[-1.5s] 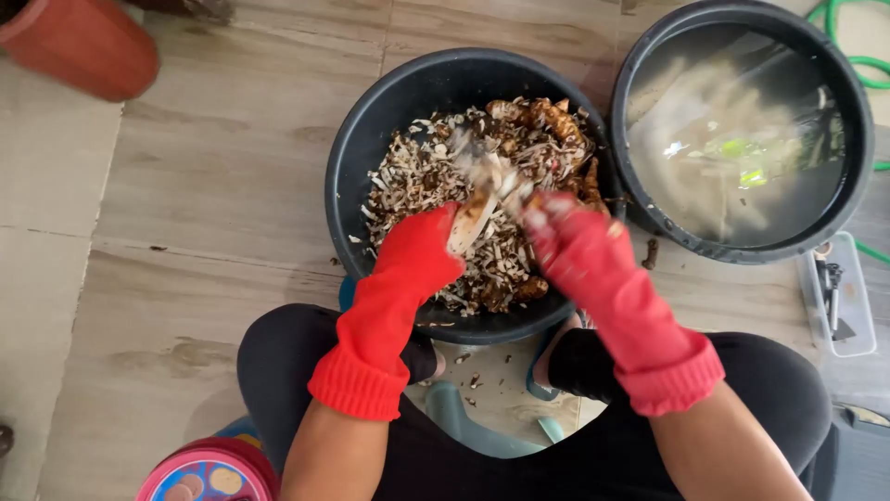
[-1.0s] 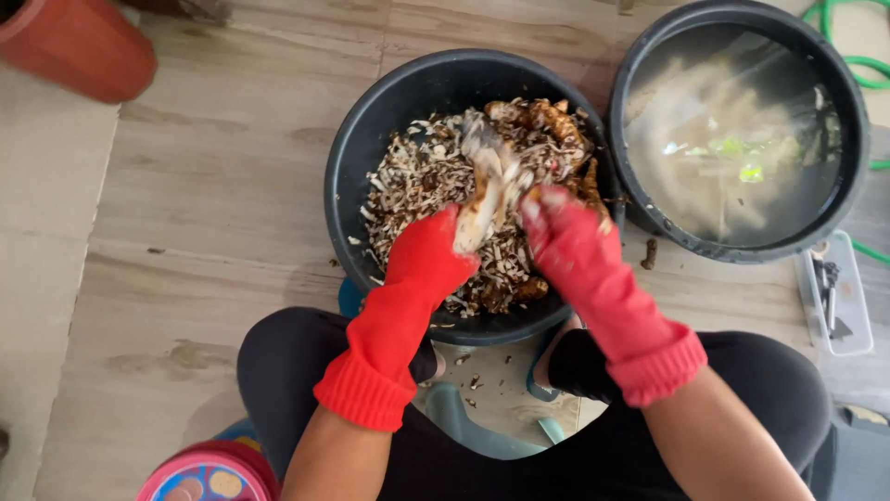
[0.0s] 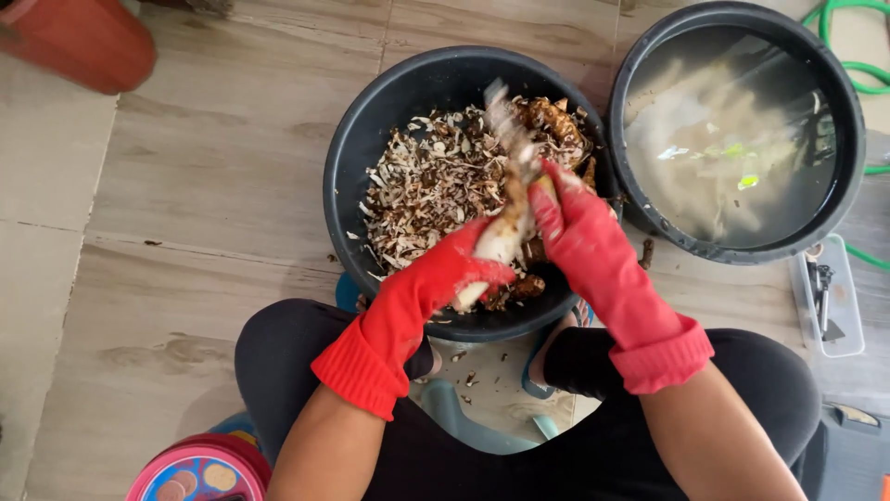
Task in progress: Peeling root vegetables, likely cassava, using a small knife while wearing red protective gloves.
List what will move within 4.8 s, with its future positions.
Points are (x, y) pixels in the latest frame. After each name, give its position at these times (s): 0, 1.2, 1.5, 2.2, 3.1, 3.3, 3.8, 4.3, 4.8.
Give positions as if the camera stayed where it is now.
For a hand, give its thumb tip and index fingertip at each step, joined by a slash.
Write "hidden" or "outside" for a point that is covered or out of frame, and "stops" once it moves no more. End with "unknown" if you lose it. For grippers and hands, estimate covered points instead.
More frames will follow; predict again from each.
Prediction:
yellow-handled peeler knife: (517, 139) (484, 230) (488, 216) (504, 199) (503, 181) (507, 177) (540, 151) (491, 189) (486, 215)
white peeled cassava root: (499, 239) (460, 182) (457, 187) (468, 202) (478, 217) (479, 216) (499, 247) (455, 196) (454, 184)
left hand: (516, 275)/(509, 222) (464, 238)/(444, 183) (471, 243)/(444, 187) (478, 227)/(460, 201) (493, 248)/(475, 226) (481, 215)/(473, 219) (498, 245)/(489, 253) (481, 227)/(456, 195) (481, 234)/(459, 174)
right hand: (520, 189)/(529, 163) (503, 254)/(509, 235) (508, 244)/(515, 227) (542, 220)/(561, 204) (533, 220)/(544, 199) (531, 217)/(540, 193) (548, 179)/(564, 179) (502, 224)/(511, 210) (506, 244)/(508, 236)

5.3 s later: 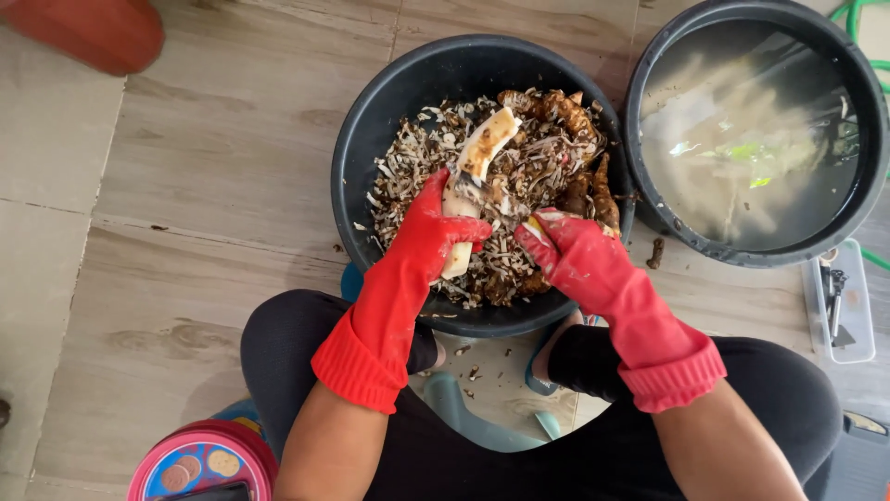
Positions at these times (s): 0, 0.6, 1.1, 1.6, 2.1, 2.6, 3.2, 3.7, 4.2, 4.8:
yellow-handled peeler knife: (498, 205) (504, 193) (498, 208) (493, 186) (496, 164) (544, 128) (492, 196) (493, 195) (516, 141) (497, 172)
white peeled cassava root: (466, 186) (469, 183) (466, 175) (472, 174) (489, 186) (475, 186) (459, 168) (459, 170) stops
left hand: (493, 228)/(466, 173) (489, 227)/(465, 170) (493, 234)/(465, 158) (501, 231)/(466, 151) (503, 247)/(490, 176) (495, 234)/(472, 158) (480, 215)/(452, 143) (480, 213)/(454, 144) (469, 199)/(462, 167) (472, 202)/(460, 163)
right hand: (524, 224)/(529, 216) (514, 231)/(517, 224) (515, 235)/(521, 228) (511, 230)/(519, 217) (559, 188)/(557, 180) (540, 183)/(551, 180) (510, 229)/(510, 227) (508, 229)/(508, 234) (524, 196)/(527, 205) (520, 224)/(526, 229)

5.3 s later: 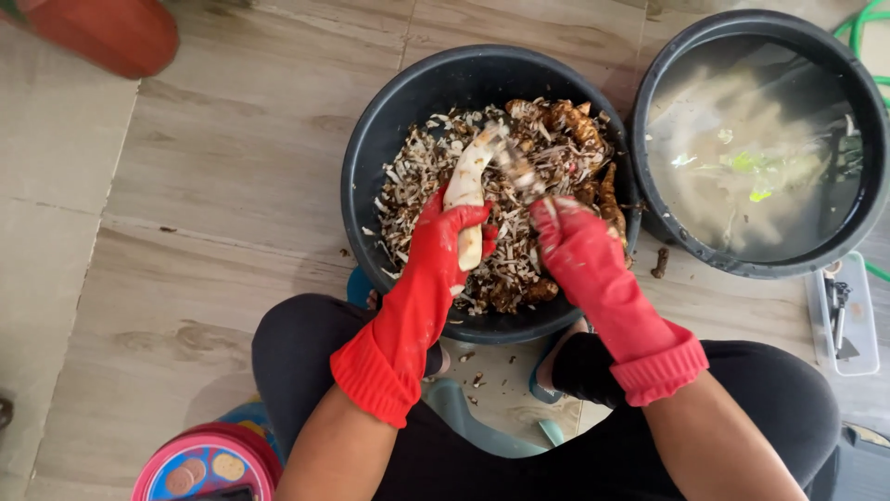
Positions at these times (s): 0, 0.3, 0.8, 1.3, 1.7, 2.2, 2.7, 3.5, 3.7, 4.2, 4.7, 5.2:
yellow-handled peeler knife: (517, 167) (570, 128) (535, 141) (555, 130) (553, 123) (560, 126) (516, 181) (498, 219) (515, 197) (525, 186) (568, 125) (528, 151)
white peeled cassava root: (466, 192) (504, 210) (506, 198) (505, 208) (496, 206) (485, 191) (482, 185) (486, 172) (492, 176) (494, 182) (507, 203) (508, 194)
left hand: (482, 207)/(469, 185) (521, 241)/(496, 192) (512, 245)/(491, 174) (518, 240)/(500, 190) (504, 230)/(501, 199) (488, 216)/(485, 188) (483, 210)/(481, 182) (461, 176)/(498, 185) (467, 183)/(496, 190) (471, 185)/(499, 199) (491, 204)/(513, 212) (516, 247)/(506, 173)
right hand: (529, 204)/(534, 202) (570, 180)/(583, 186) (570, 192)/(571, 189) (576, 193)/(563, 182) (561, 182)/(576, 166) (558, 177)/(566, 172) (556, 202)/(557, 198) (530, 251)/(530, 258) (533, 236)/(535, 234) (533, 233)/(540, 237) (568, 177)/(574, 173) (529, 219)/(535, 210)

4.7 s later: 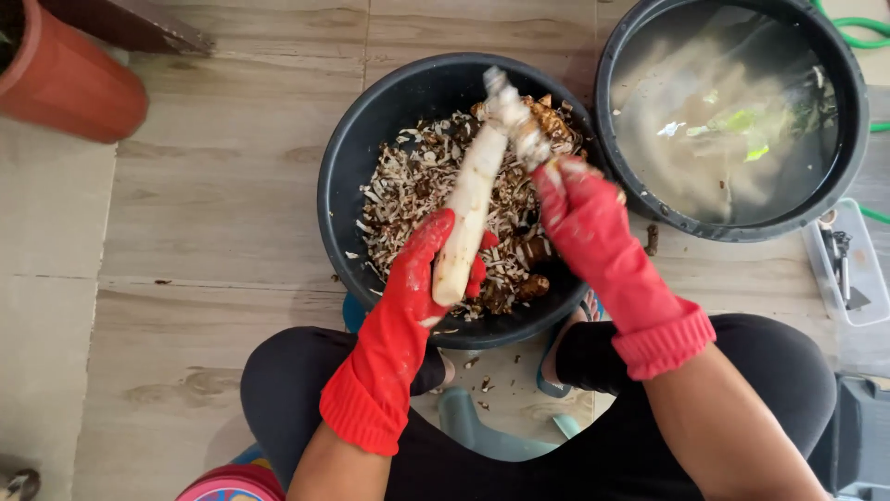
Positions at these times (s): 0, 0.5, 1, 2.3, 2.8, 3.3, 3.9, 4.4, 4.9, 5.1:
yellow-handled peeler knife: (520, 125) (486, 156) (486, 167) (524, 148) (539, 137) (516, 190) (672, 91) (743, 84) (721, 88) (712, 82)
white peeled cassava root: (469, 212) (466, 203) (463, 195) (478, 195) (479, 190) (557, 208) hidden hidden hidden hidden
thick curved brown cassava root: (567, 196) (567, 196) (567, 196) (567, 196) (567, 196) (567, 196) (567, 196) (567, 196) (568, 212) (573, 217)
left hand: (452, 215)/(478, 219) (480, 255)/(462, 183) (464, 245)/(452, 205) (467, 229)/(447, 184) (455, 231)/(446, 186) (577, 244)/(548, 197) (617, 226)/(619, 211) (495, 235)/(480, 219) (589, 221)/(552, 224) (592, 218)/(565, 226)
right hand: (528, 177)/(535, 171) (497, 222)/(503, 212) (500, 225)/(508, 219) (539, 192)/(542, 187) (546, 192)/(555, 191) (542, 242)/(555, 233) (698, 186)/(686, 156) (755, 127)/(715, 123) (709, 133)/(684, 129) (716, 151)/(687, 144)

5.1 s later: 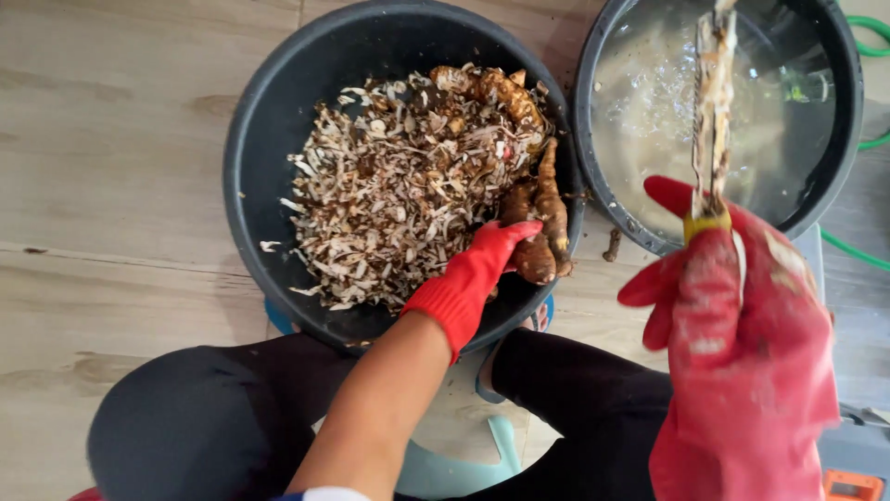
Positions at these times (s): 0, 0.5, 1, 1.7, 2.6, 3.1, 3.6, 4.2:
yellow-handled peeler knife: (712, 132) (501, 160) (397, 207) (410, 177) (367, 245) (391, 213) (409, 175) (424, 160)
thick curved brown cassava root: (526, 231) (316, 282) (278, 360) (243, 364) (254, 363) (355, 307) (339, 343) (275, 410)
left hand: (549, 228)/(521, 227) (413, 249)/(395, 211) (381, 242)/(377, 235) (363, 239)/(370, 226) (353, 230)/(376, 213) (369, 228)/(374, 210) (384, 238)/(392, 205) (370, 258)/(377, 216)
right hand: (700, 233)/(664, 206) (523, 240)/(509, 226) (401, 255)/(412, 231) (421, 220)/(436, 241) (407, 284)/(409, 262) (421, 255)/(425, 235) (438, 230)/(434, 212) (432, 246)/(422, 237)

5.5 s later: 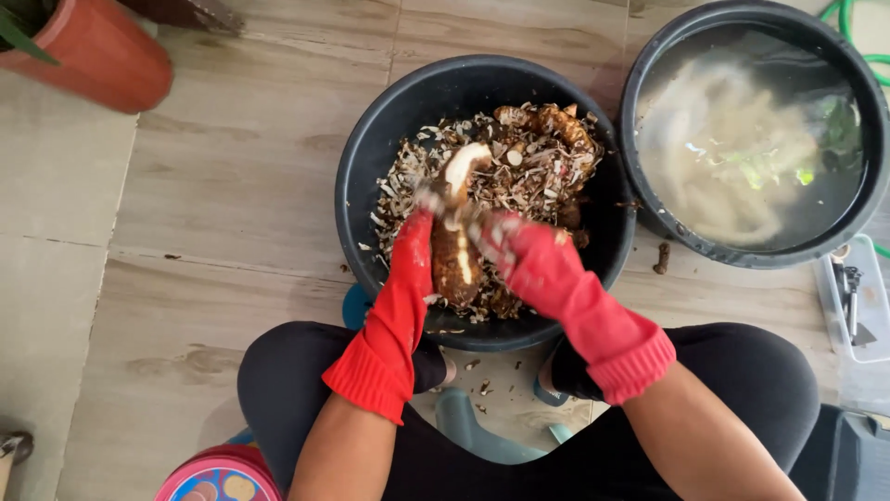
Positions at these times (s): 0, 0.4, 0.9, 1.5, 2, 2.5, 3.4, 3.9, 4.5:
yellow-handled peeler knife: (456, 212) (507, 148) (490, 166) (520, 153) (497, 162) (480, 174) (463, 210) (456, 230) (482, 175)
thick curved brown cassava root: (453, 227) (478, 246) (472, 235) (475, 233) (469, 228) (471, 240) (453, 231) (457, 233) (459, 247)
left hand: (434, 208)/(448, 202) (477, 217)/(480, 205) (497, 262)/(483, 215) (484, 269)/(480, 221) (483, 266)/(478, 219) (465, 215)/(465, 195) (438, 204)/(454, 206) (430, 216)/(446, 206) (447, 209)/(473, 209)
right hand: (486, 255)/(485, 242) (533, 197)/(524, 195) (506, 211)/(518, 218) (525, 191)/(530, 220) (522, 189)/(516, 233) (505, 206)/(495, 221) (510, 243)/(502, 228) (491, 251)/(493, 259) (503, 242)/(497, 240)

